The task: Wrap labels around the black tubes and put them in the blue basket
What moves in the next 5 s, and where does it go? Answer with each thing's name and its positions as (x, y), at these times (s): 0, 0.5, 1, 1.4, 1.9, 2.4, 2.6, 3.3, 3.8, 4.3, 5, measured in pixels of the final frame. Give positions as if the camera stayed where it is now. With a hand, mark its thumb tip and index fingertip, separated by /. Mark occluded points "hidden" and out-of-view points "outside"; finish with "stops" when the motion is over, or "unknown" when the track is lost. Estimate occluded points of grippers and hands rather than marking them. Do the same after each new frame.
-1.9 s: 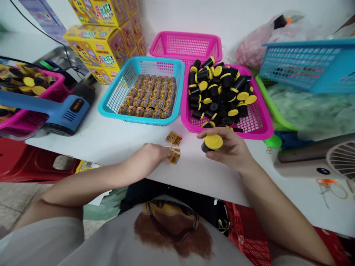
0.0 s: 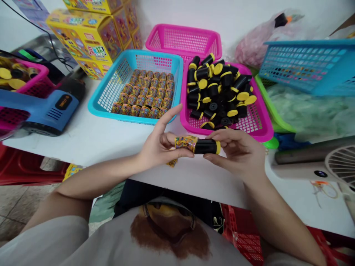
black tube with yellow cap: (207, 147) (191, 147) (187, 143) (186, 148) (188, 144) (193, 149) (191, 146) (182, 154) (183, 155) (183, 154) hidden
yellow printed label sleeve: (186, 143) (183, 146) (184, 146) (183, 151) (185, 148) (189, 150) (187, 151) (178, 156) (179, 158) (180, 158) hidden
left hand: (194, 154)/(179, 105) (195, 155)/(195, 115) (203, 154)/(183, 104) (197, 164)/(196, 135) (199, 154)/(193, 129) (186, 146)/(195, 127) (186, 143)/(195, 123) (201, 171)/(205, 133) (201, 177)/(201, 136) (194, 164)/(190, 135) (150, 79)/(143, 73)
right hand: (204, 158)/(213, 140) (194, 156)/(192, 140) (185, 158)/(190, 137) (183, 162)/(182, 146) (188, 156)/(188, 135) (192, 156)/(191, 144) (187, 152)/(189, 143) (181, 168)/(183, 152) (187, 170)/(178, 167) (186, 167)/(178, 157) (202, 129)/(201, 126)

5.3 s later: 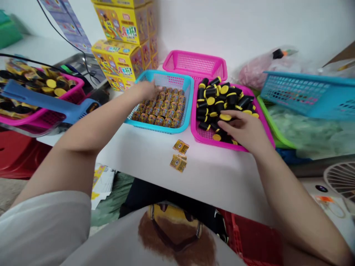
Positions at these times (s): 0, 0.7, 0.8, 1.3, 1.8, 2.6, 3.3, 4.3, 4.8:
black tube with yellow cap: (225, 120) (228, 135) (228, 135) (229, 136) (225, 139) (201, 154) (199, 156) (186, 131) hidden
yellow printed label sleeve: hidden (178, 171) (178, 163) (198, 149) (197, 150) (195, 154) (198, 160) (184, 135) hidden
left hand: (166, 90)/(158, 84) (175, 190)/(182, 185) (176, 178)/(183, 175) (195, 151)/(200, 151) (191, 153)/(199, 129) (206, 163)/(203, 123) (214, 165)/(207, 145) (195, 137)/(187, 124) (155, 92)/(151, 90)
right hand: (216, 124)/(217, 114) (222, 141)/(225, 128) (222, 140)/(224, 128) (224, 141)/(227, 128) (226, 145)/(227, 130) (202, 166)/(205, 146) (194, 166)/(199, 149) (214, 141)/(221, 124) (218, 139)/(212, 136)

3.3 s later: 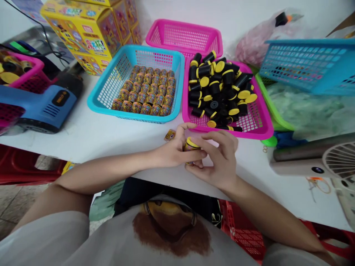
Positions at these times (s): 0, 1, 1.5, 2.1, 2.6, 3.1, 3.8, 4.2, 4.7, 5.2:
black tube with yellow cap: (192, 146) (175, 119) hidden hidden hidden hidden hidden hidden hidden hidden
black tube with yellow cap: hidden hidden (213, 122) (241, 104) (230, 119) (228, 119) (215, 139) (205, 138) (201, 143) (193, 149)
yellow printed label sleeve: (191, 151) (172, 123) hidden hidden hidden hidden hidden hidden hidden hidden
yellow printed label sleeve: hidden (175, 158) (175, 158) (175, 158) (170, 181) (191, 136) (194, 144) (190, 141) (190, 144) (191, 154)
left hand: (208, 156)/(201, 133) (185, 125)/(175, 109) (138, 74)/(132, 70) (157, 83)/(163, 78) (167, 196)/(177, 187) (191, 139)/(195, 140) (192, 143)/(190, 108) (198, 145)/(193, 107) (203, 156)/(192, 108) (202, 151)/(195, 119)
right hand: (187, 158)/(190, 140) (209, 128)/(216, 108) (213, 125)/(206, 123) (249, 106)/(243, 89) (239, 122)/(229, 109) (236, 127)/(232, 109) (220, 140)/(213, 131) (204, 145)/(208, 131) (204, 148)/(205, 131) (192, 163)/(196, 135)

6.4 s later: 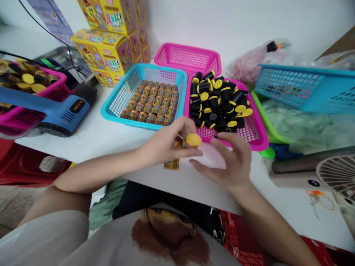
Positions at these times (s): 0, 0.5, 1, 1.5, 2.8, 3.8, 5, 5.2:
black tube with yellow cap: hidden hidden (227, 130) (224, 124) (210, 148) (192, 148) (184, 159) (186, 153)
yellow printed label sleeve: hidden (172, 163) (172, 163) (169, 177) (193, 153) (185, 149) (181, 161) (178, 136)
left hand: (201, 150)/(191, 134) (182, 85)/(180, 85) (185, 144)/(191, 132) (163, 186)/(171, 181) (191, 154)/(194, 124) (197, 162)/(187, 122) (198, 176)/(200, 145) (192, 169)/(197, 148)
right hand: (200, 153)/(206, 138) (219, 136)/(220, 126) (228, 136)/(222, 133) (231, 125)/(228, 123) (215, 146)/(209, 137) (193, 157)/(203, 151) (188, 173)/(180, 170) (189, 165)/(187, 156)

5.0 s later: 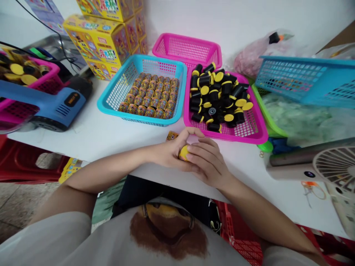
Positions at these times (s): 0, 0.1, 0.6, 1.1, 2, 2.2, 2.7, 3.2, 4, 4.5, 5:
black tube with yellow cap: (185, 153) (186, 147) (172, 63) hidden hidden hidden hidden hidden hidden hidden hidden
black tube with yellow cap: hidden hidden hidden hidden (221, 121) (235, 116) (221, 127) (214, 137) (194, 141) (191, 140) (192, 142)
yellow printed label sleeve: (181, 155) (178, 129) (171, 66) hidden hidden hidden hidden hidden hidden hidden hidden
yellow printed label sleeve: hidden hidden (173, 152) (173, 152) (172, 160) (172, 160) (191, 142) (189, 139) (185, 144) (188, 141) (190, 146)
left hand: (198, 169)/(200, 139) (193, 162)/(197, 141) (182, 74)/(172, 64) unknown
right hand: (188, 167)/(181, 163) (189, 158)/(188, 149) (208, 125)/(206, 131) (208, 125)/(204, 129) (216, 124)/(214, 121) (232, 118)/(227, 110) (219, 135)/(229, 118) (212, 142)/(214, 126) (194, 146)/(201, 132) (197, 141)/(198, 141) (189, 153)/(196, 133)

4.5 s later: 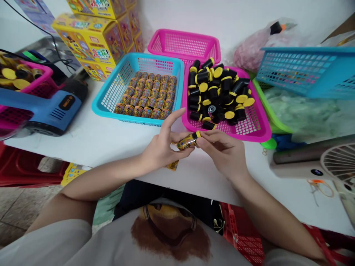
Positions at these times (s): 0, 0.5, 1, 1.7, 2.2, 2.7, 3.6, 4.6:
black tube with yellow cap: (190, 140) (191, 143) (183, 146) (187, 148) (157, 59) hidden hidden hidden
black tube with yellow cap: (209, 126) (209, 126) (209, 126) (209, 126) (207, 125) (210, 122) (223, 119) (202, 144)
yellow printed label sleeve: (187, 142) (189, 147) (181, 150) (185, 151) (158, 63) hidden hidden hidden
yellow printed label sleeve: hidden hidden hidden hidden (169, 160) (169, 160) (170, 173) (190, 145)
left hand: (194, 150)/(183, 110) (200, 156)/(187, 129) (193, 157)/(184, 134) (194, 166)/(194, 141) (162, 65)/(159, 57) (166, 75)/(164, 65) (161, 184)/(179, 176) (192, 143)/(195, 143)
right hand: (197, 142)/(197, 142) (188, 154)/(194, 135) (183, 159)/(175, 151) (188, 161)/(187, 154) (208, 127)/(206, 119) (206, 130)/(201, 125) (225, 126)/(223, 123) (204, 150)/(206, 135)

